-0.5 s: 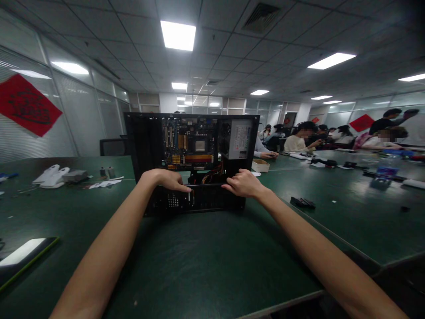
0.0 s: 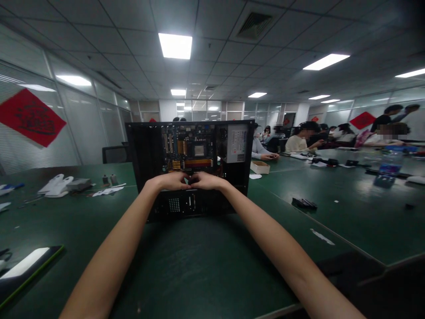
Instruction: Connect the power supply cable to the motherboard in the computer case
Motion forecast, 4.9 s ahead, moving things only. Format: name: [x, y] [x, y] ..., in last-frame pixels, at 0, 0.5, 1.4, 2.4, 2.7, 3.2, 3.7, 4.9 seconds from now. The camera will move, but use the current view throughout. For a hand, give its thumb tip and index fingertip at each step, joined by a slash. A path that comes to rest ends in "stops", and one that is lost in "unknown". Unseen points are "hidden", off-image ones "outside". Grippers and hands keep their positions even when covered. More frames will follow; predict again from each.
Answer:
multicolored power supply cable: [191, 180] [199, 171] [205, 167] [200, 174] [200, 177] [202, 179] stops
left hand: [190, 188]/[191, 181] [197, 167]/[199, 163] [203, 158]/[201, 152] [195, 167]/[200, 167] [193, 173]/[196, 175] stops
right hand: [191, 187]/[187, 184] [198, 158]/[196, 156] [201, 151]/[202, 148] [208, 168]/[205, 167] [210, 176]/[208, 175] [210, 178]/[207, 176] [210, 180]/[208, 179] [207, 182]/[206, 181]

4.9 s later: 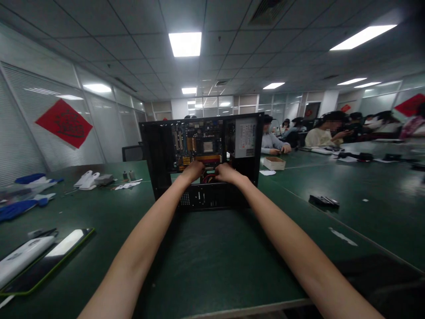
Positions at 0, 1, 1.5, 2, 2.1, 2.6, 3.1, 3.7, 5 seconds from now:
right hand: [216, 177]/[215, 176] [217, 177]/[217, 176] [217, 178]/[217, 176] [212, 170]/[208, 168] [211, 170]/[208, 168] [212, 170]/[211, 167] [212, 169]/[211, 167] [210, 170]/[209, 168] [217, 169]/[213, 169]

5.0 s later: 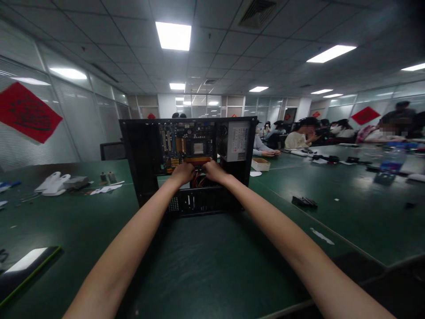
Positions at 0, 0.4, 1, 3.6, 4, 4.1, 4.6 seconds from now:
black computer case: [191, 166] [191, 166] [190, 164] [171, 179] [177, 175] [178, 174] [194, 162]
left hand: [194, 172]/[193, 174] [193, 171]/[193, 174] [189, 174]/[187, 182] unknown
right hand: [207, 172]/[203, 172] [205, 168]/[204, 169] [221, 187]/[227, 187] [128, 235]/[135, 225] [166, 219]/[174, 210] [182, 210]/[190, 204] [224, 180]/[226, 178]

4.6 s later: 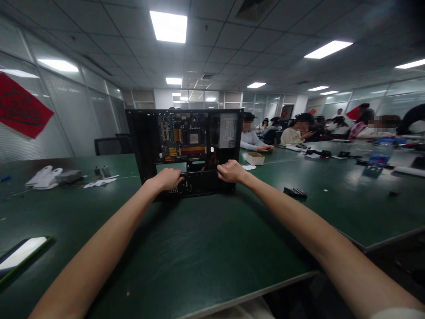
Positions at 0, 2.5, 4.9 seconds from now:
black computer case: [187, 153] [172, 161] [172, 161]
multicolored power supply cable: [209, 164] [196, 170] [189, 176]
left hand: [184, 177]/[178, 176] [178, 190]/[176, 191] [180, 168]/[183, 172]
right hand: [218, 172]/[220, 170] [186, 179]/[193, 186] [198, 169]/[197, 170]

